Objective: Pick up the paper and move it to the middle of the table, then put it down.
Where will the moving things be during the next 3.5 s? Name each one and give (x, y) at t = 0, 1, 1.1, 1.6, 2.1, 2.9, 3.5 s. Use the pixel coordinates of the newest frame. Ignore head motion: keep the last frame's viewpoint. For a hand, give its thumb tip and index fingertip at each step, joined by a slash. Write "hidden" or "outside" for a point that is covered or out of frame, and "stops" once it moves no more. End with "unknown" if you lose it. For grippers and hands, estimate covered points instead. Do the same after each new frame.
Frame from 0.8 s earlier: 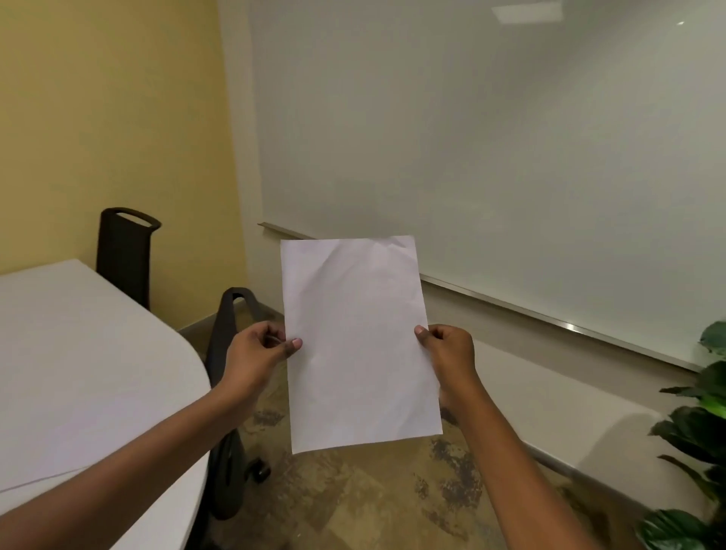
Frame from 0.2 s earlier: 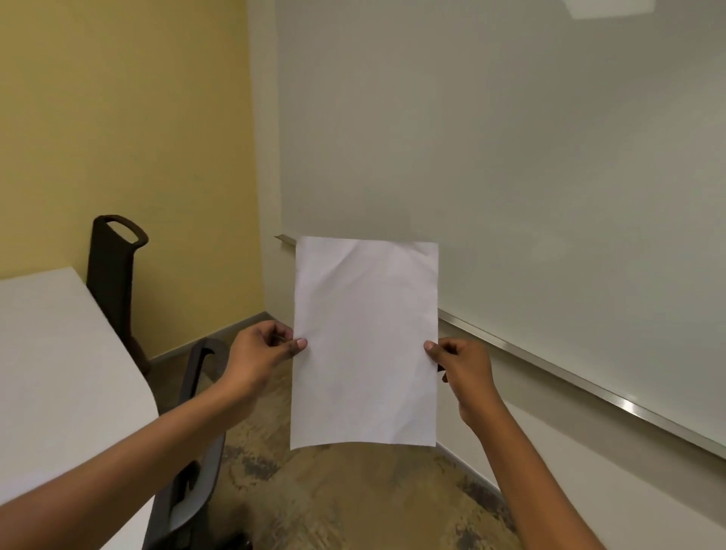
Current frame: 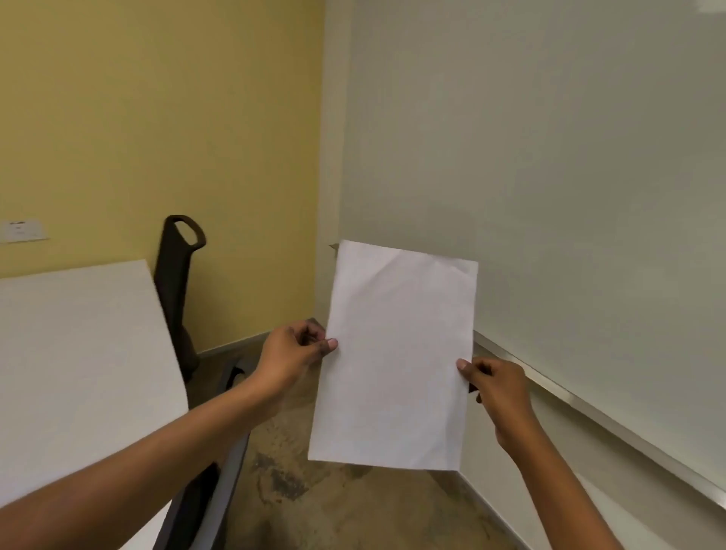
white sheet of paper: (397, 355) (259, 217) (241, 210) (170, 190) (108, 211) (99, 292) (101, 304)
left hand: (337, 340)/(327, 345) (231, 224)/(231, 228) (212, 215)/(212, 220) (150, 196)/(153, 199) (96, 219)/(101, 222) (91, 307)/(94, 306) (92, 322)/(92, 325)
right hand: (459, 361)/(454, 375) (283, 209)/(285, 213) (264, 201)/(267, 206) (182, 180)/(187, 185) (106, 198)/(120, 200) (94, 281)/(103, 276) (94, 293)/(99, 286)

